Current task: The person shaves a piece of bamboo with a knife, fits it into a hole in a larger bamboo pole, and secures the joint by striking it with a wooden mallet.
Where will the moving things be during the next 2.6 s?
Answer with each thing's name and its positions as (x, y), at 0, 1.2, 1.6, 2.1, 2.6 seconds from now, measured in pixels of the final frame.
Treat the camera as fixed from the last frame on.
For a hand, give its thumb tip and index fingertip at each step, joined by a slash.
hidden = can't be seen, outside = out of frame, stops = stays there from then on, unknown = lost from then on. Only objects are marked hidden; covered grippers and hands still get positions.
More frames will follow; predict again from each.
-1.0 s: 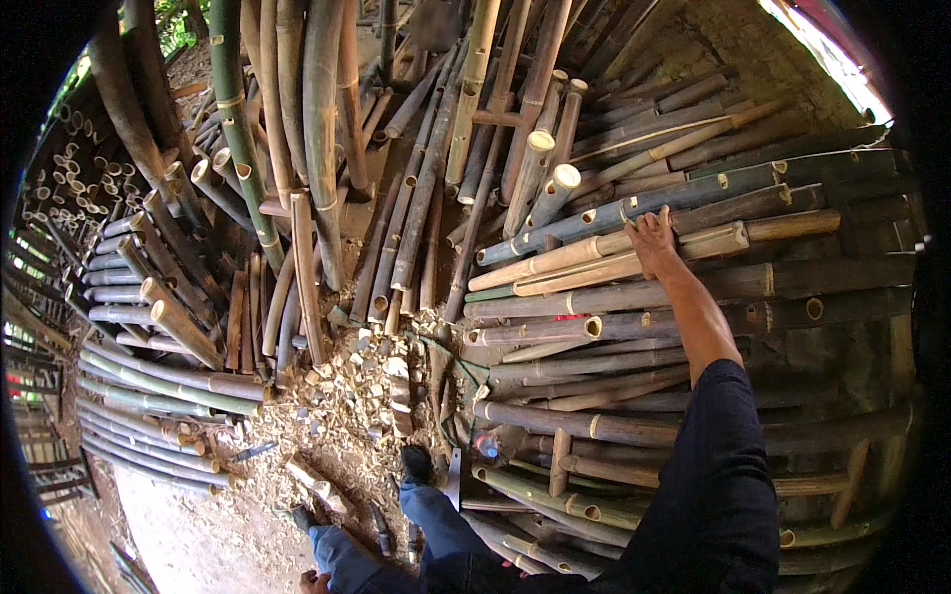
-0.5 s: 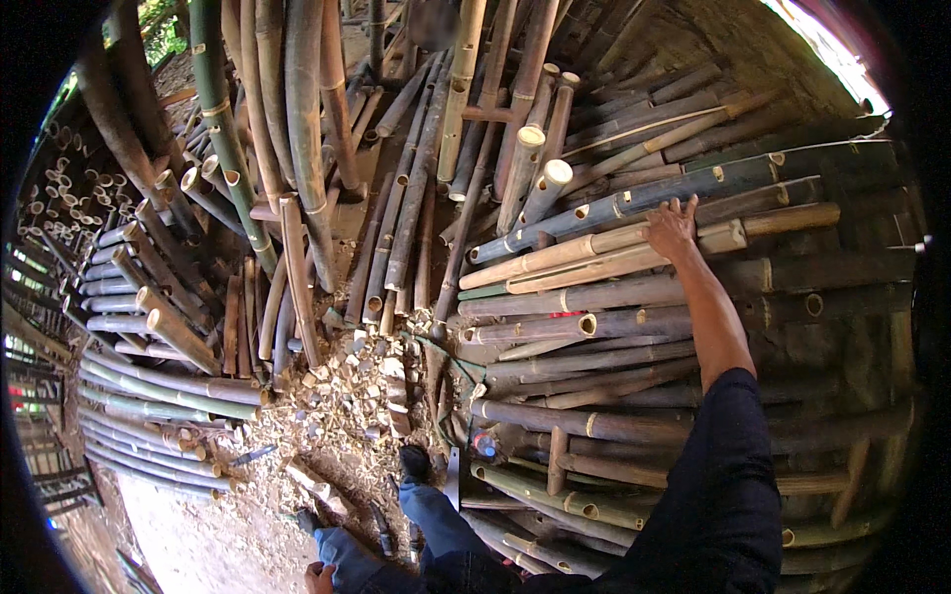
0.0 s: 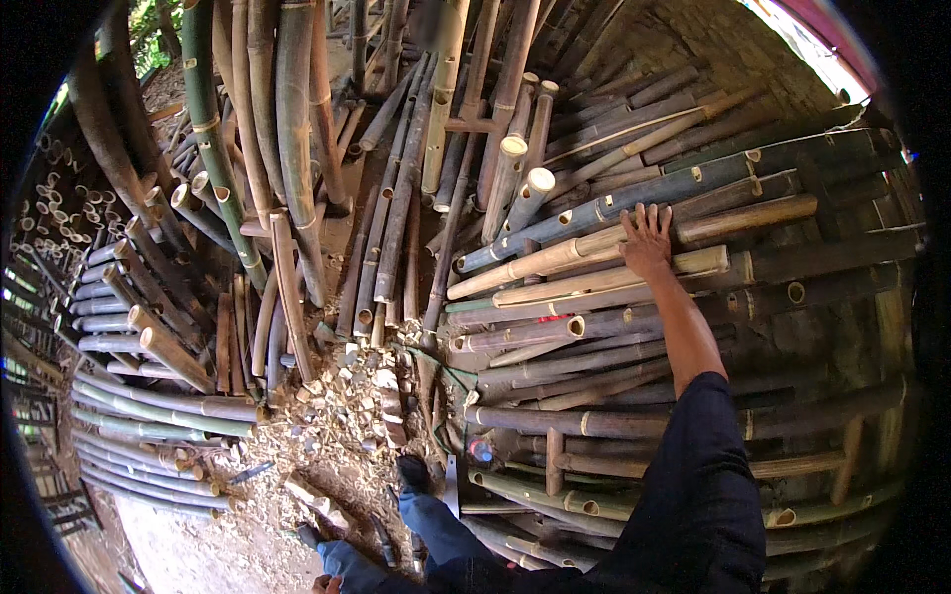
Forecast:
short pale split bamboo piece: (614, 278) (612, 305) stops
right hand: (618, 243)/(623, 208) (619, 301)/(613, 282) (580, 340)/(597, 320) (656, 308)/(675, 311) (654, 323)/(664, 323)

